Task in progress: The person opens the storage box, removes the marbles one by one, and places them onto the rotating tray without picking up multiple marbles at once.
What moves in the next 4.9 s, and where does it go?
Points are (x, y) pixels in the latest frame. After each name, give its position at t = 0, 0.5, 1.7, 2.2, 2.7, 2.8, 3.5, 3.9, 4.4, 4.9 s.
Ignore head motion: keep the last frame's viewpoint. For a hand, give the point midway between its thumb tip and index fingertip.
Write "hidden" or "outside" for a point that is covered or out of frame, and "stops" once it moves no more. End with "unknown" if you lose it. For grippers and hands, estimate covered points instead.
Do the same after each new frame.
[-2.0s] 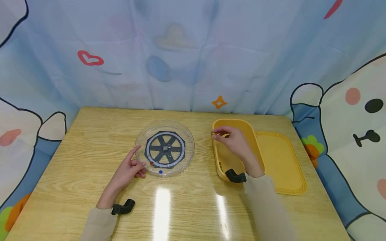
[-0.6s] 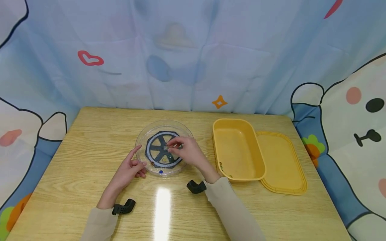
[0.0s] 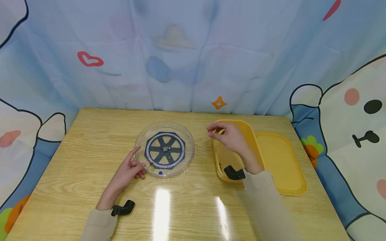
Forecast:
dark amber glass marble: (220, 164) (220, 164) (220, 163) (220, 161) (222, 148) (221, 147) (200, 138) (179, 141) (165, 149) (161, 165)
right hand: (217, 132) (232, 141) (230, 163) (229, 158) (231, 147) (231, 145) (211, 138) (191, 139) (178, 146) (182, 143)

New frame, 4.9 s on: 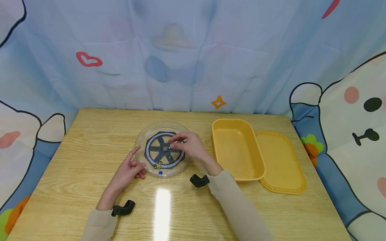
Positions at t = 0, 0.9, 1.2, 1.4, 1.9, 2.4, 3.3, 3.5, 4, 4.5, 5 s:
green glass marble: (221, 167) (221, 167) (221, 167) (221, 167) (221, 167) (221, 165) (220, 145) (217, 140) (191, 145) (172, 152) (166, 170)
right hand: (182, 143) (230, 142) (232, 154) (232, 160) (231, 165) (231, 164) (231, 144) (226, 140) (202, 145) (185, 150) (186, 151)

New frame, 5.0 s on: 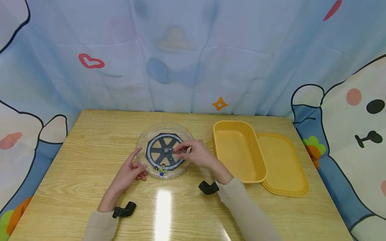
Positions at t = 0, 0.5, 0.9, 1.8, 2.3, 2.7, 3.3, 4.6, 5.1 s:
blue glass marble: (223, 171) (223, 171) (223, 171) hidden hidden (223, 169) (223, 164) (182, 150) (173, 155)
right hand: (188, 153) (218, 142) (232, 147) (233, 170) (233, 169) (233, 168) (233, 162) (193, 149) (186, 152)

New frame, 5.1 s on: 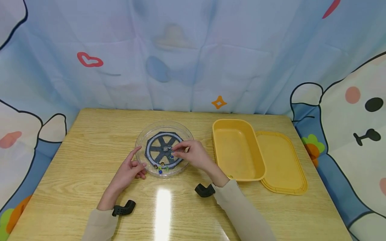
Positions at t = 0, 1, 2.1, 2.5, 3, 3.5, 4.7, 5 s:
blue glass marble: (172, 153) (169, 161) stops
right hand: (185, 151) (237, 155) (234, 155) (236, 163) (235, 168) (233, 166) (228, 156) (226, 151)

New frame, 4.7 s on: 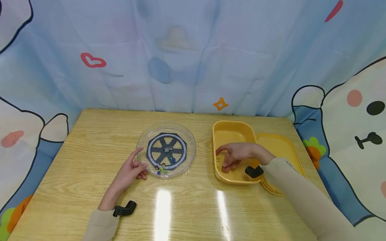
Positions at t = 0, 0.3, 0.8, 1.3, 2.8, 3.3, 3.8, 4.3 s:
clear yellowish glass marble: (218, 160) (218, 160) (217, 154) (219, 157) (191, 143) (174, 168) stops
right hand: (229, 158) (228, 153) (225, 154) (229, 157) (202, 145) (201, 150) (230, 142) (239, 165)

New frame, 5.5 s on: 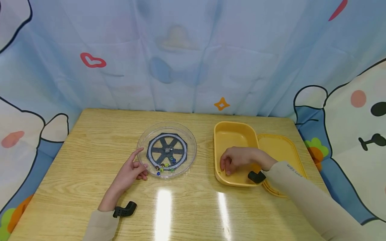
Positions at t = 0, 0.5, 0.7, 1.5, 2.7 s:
yellow glass marble: (220, 172) (219, 172) (219, 172) (221, 170) (189, 144)
right hand: (235, 171) (230, 173) (230, 173) (232, 169) (200, 144)

